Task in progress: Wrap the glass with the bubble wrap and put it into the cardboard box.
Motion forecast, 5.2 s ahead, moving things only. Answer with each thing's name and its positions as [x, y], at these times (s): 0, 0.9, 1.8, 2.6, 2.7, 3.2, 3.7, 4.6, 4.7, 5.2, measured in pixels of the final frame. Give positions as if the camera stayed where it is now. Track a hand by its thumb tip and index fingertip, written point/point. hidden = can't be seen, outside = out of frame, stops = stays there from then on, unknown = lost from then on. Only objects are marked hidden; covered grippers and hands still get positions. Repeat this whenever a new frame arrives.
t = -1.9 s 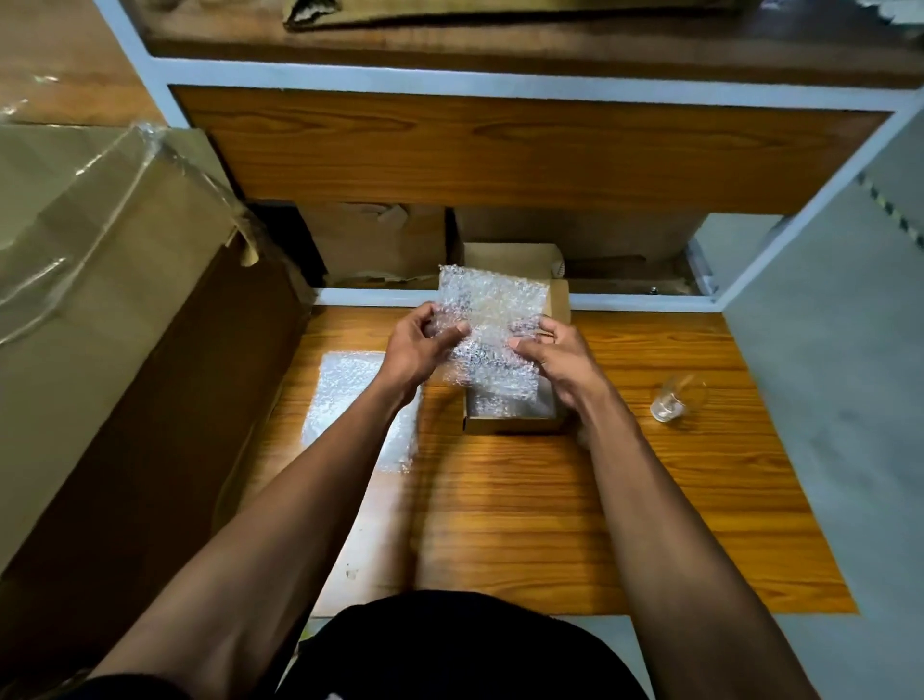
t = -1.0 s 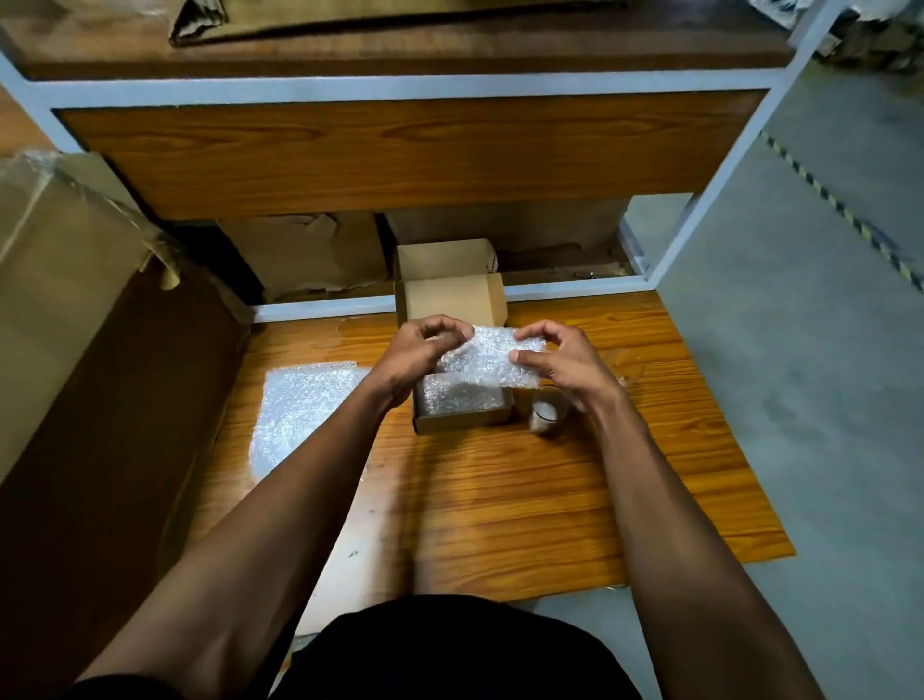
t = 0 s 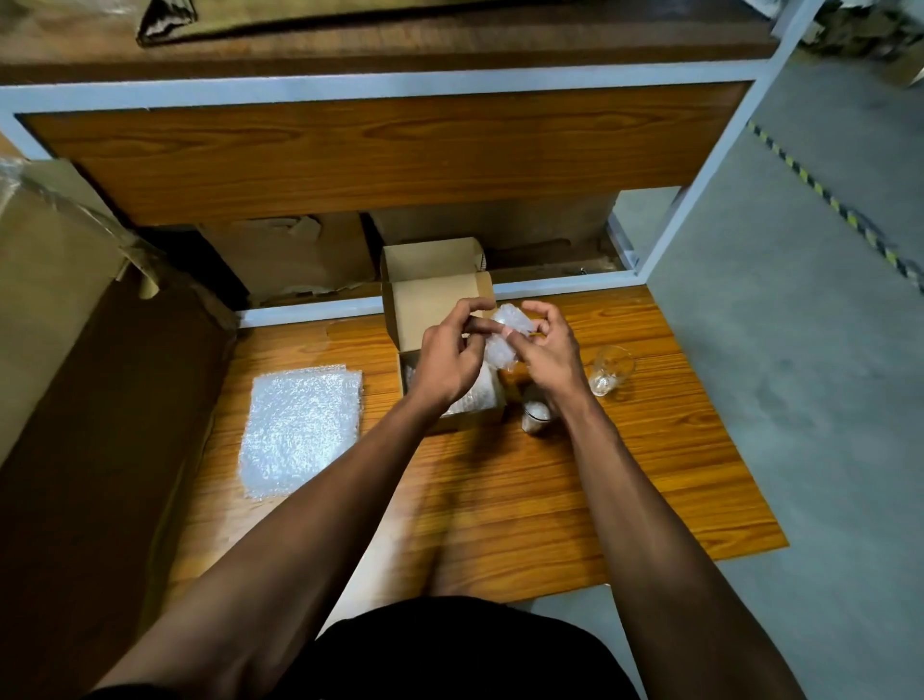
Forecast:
small bubble wrap sheet: [505, 333] [531, 353] [534, 377] [548, 400] [547, 399] [544, 403] [545, 403] [554, 406] [553, 407] [546, 403]
left hand: [476, 335]/[490, 306] [532, 365]/[530, 336] [548, 387]/[532, 369] [555, 415]/[544, 409] [554, 420]/[543, 411] [553, 434]/[544, 408] [549, 441]/[546, 408] [558, 436]/[556, 400] [556, 434]/[554, 400] [552, 432]/[540, 422]
right hand: [502, 328]/[525, 303] [547, 341]/[548, 330] [550, 404]/[561, 356] [549, 426]/[554, 376] [553, 424]/[555, 377] [545, 430]/[555, 378] stops

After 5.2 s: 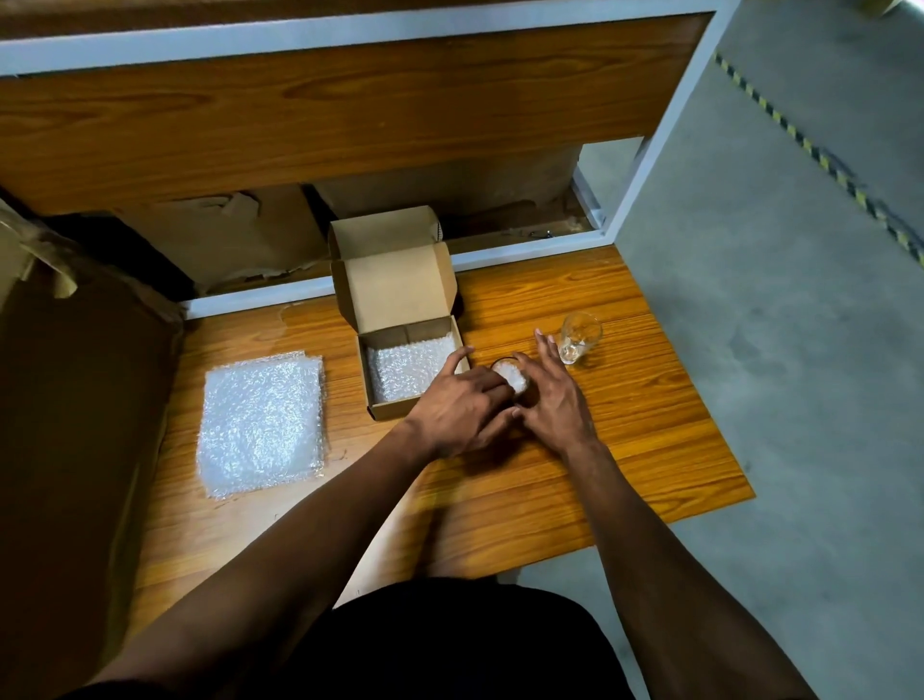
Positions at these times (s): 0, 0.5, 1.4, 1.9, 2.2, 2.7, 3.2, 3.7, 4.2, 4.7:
small clear drinking glass: [510, 380] [513, 380] [433, 424] [388, 430] stops
small bubble wrap sheet: [511, 377] [514, 377] [432, 421] [390, 426] stops
small bubble wrap sheet: hidden hidden hidden hidden [241, 427] [241, 427] [242, 415] [241, 411] [237, 408] [218, 411]
left hand: [516, 408]/[505, 398] [524, 403]/[510, 394] [441, 445]/[425, 400] [392, 434]/[372, 390] [318, 392]/[312, 381] [279, 385]/[270, 348] [286, 363]/[284, 355] [274, 353]/[274, 343] [250, 335]/[255, 332] [229, 331]/[236, 331]
right hand: [509, 406]/[518, 351] [525, 403]/[519, 353] [445, 452]/[449, 435] [405, 442]/[417, 429] [417, 390]/[430, 405] [322, 371]/[323, 361] [306, 368]/[306, 347] [303, 342]/[302, 345] [312, 334]/[310, 339] [317, 333]/[310, 316]

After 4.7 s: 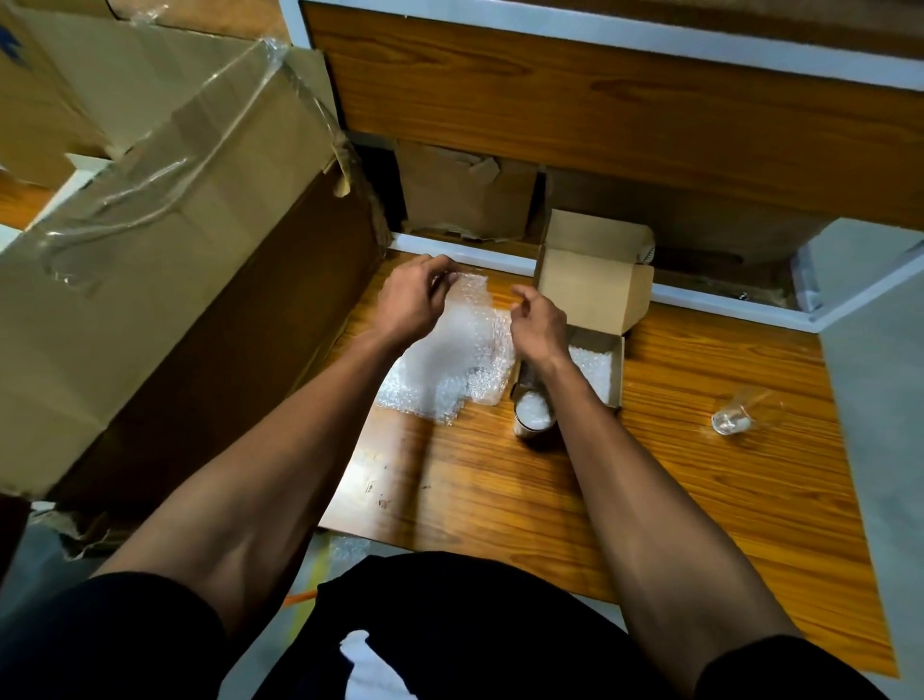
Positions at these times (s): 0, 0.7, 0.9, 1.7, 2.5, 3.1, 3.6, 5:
small bubble wrap sheet: [445, 332] [580, 321] [598, 326] [613, 356] [634, 352] [687, 368] [734, 378] [777, 388]
left hand: [452, 271]/[454, 273] [542, 312]/[537, 303] [551, 315]/[553, 308] [576, 330]/[578, 311] [600, 309]/[617, 291] [646, 350]/[657, 341] [689, 365]/[700, 357] [739, 392]/[747, 374]
right hand: [516, 302]/[513, 285] [591, 320]/[612, 302] [608, 347]/[618, 321] [635, 344]/[639, 336] [622, 328]/[636, 318] [672, 370]/[679, 351] [708, 377]/[719, 367] [769, 415]/[815, 391]

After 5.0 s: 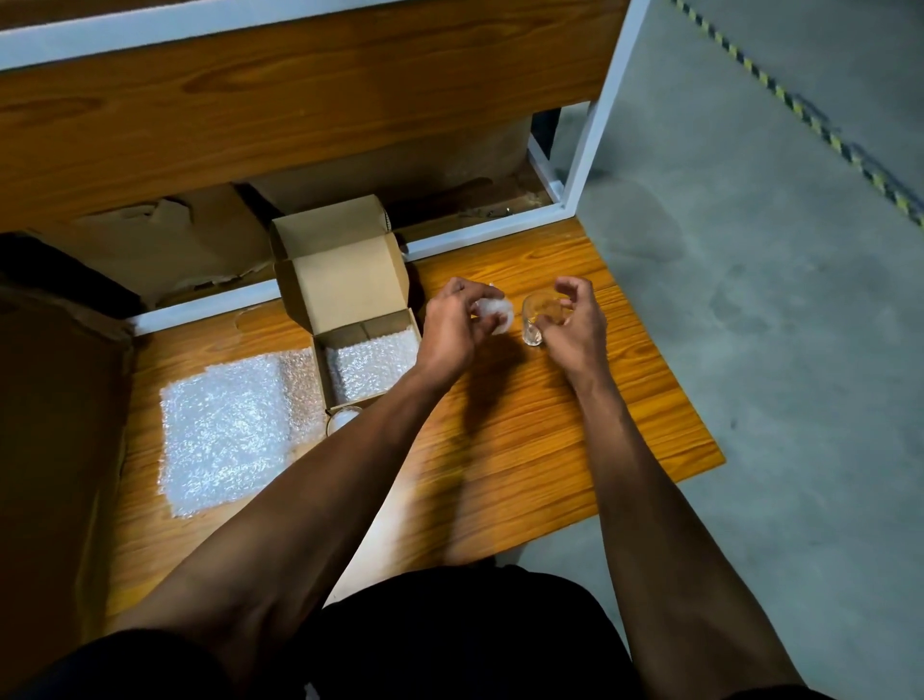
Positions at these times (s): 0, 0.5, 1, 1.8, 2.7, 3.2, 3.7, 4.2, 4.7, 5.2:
small clear drinking glass: [541, 316] [525, 325] [494, 351] [509, 346] [509, 349] [508, 349] [508, 349] [512, 353] [498, 357] [498, 357]
small bubble wrap sheet: [492, 313] [489, 315] [488, 347] [510, 343] [512, 350] stops
left hand: [499, 317]/[499, 297] [496, 316]/[496, 297] [486, 350]/[497, 330] [526, 364]/[515, 357] [521, 369]/[493, 373] [529, 370]/[517, 347] [533, 368]/[506, 363] [499, 358]/[501, 352] [290, 345]/[300, 350] [220, 380]/[193, 358]
right hand: [536, 320]/[558, 281] [510, 342]/[533, 305] [481, 369]/[495, 329] [512, 362]/[515, 333] [507, 364]/[516, 336] [509, 366]/[516, 335] [506, 365]/[516, 339] [496, 368]/[525, 319] [349, 336]/[352, 331] [256, 379]/[242, 364]

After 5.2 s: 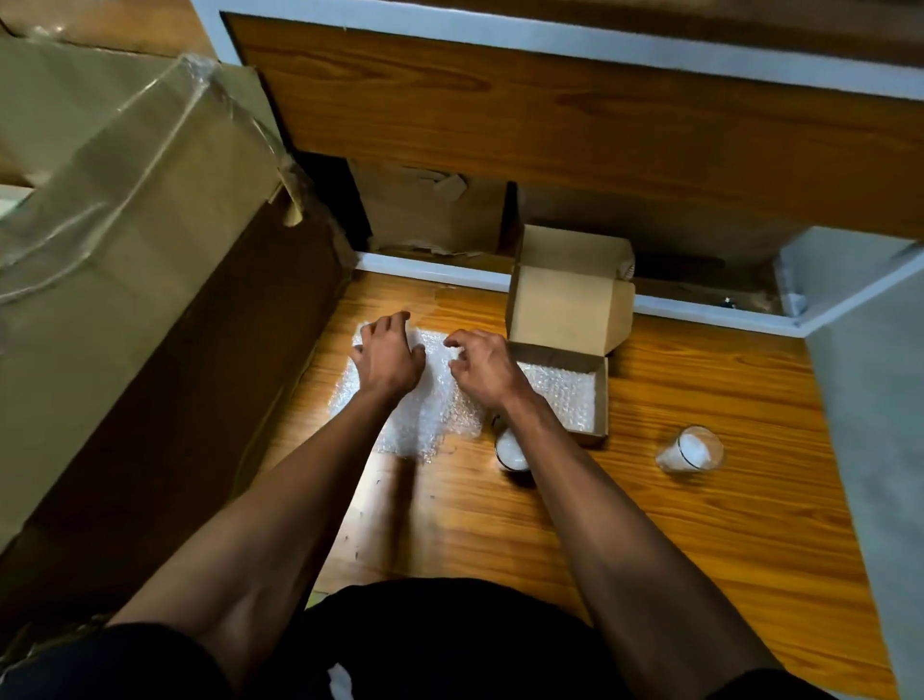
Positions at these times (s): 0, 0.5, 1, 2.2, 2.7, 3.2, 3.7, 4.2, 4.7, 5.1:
small bubble wrap sheet: [456, 401] [456, 401] [447, 347] [513, 352] [546, 375] [554, 379] [557, 368] [589, 372] [595, 364] [624, 371]
left hand: [420, 345]/[405, 316] [411, 322]/[416, 303] [434, 322]/[423, 309] [490, 318]/[490, 312] [496, 354]/[509, 347] [492, 328]/[523, 348] [535, 341]/[545, 310] [593, 352]/[602, 316] [598, 359]/[587, 344] [618, 364]/[623, 352]
right hand: [456, 362]/[448, 342] [479, 353]/[458, 322] [458, 307]/[455, 308] [532, 401]/[541, 356] [599, 381]/[593, 367] [608, 362]/[599, 369] [592, 378]/[565, 355] [604, 350]/[598, 341] [623, 376]/[623, 349] [644, 383]/[648, 362]

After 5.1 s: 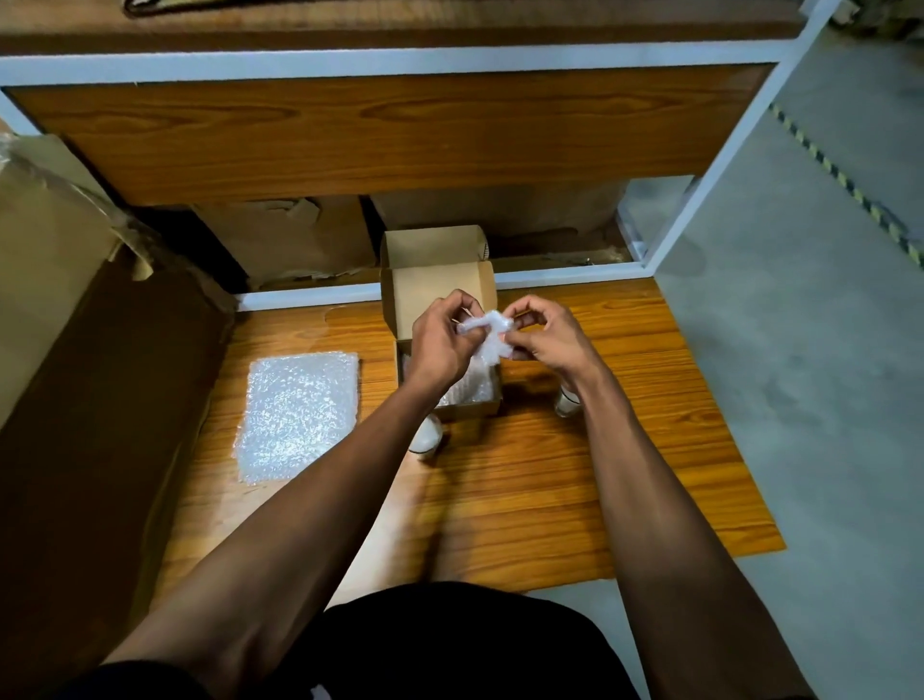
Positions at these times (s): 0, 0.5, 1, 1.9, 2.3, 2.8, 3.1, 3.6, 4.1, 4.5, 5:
small clear drinking glass: [567, 400] [567, 400] [567, 400] [595, 391] [596, 394] [583, 387] [589, 384] [587, 385] stops
small bubble wrap sheet: [491, 335] [524, 342] [571, 352] [590, 389] [590, 393] [587, 387] [591, 379] [591, 384] [588, 385] stops
left hand: [482, 330]/[479, 317] [513, 339]/[515, 325] [567, 357]/[569, 337] [586, 390]/[586, 374] [574, 403]/[591, 374] [590, 405]/[574, 393] [580, 407]/[580, 392] [592, 402]/[581, 393] [594, 412]/[582, 391] [585, 415]/[582, 401] [586, 417]/[582, 399]
right hand: [506, 339]/[503, 320] [532, 352]/[537, 331] [599, 373]/[592, 339] [569, 405]/[587, 372] [571, 400]/[588, 370] [579, 410]/[588, 367] [584, 410]/[590, 368] [579, 407]/[589, 366] [580, 408]/[589, 367] [570, 404]/[587, 368] [572, 406]/[585, 370]

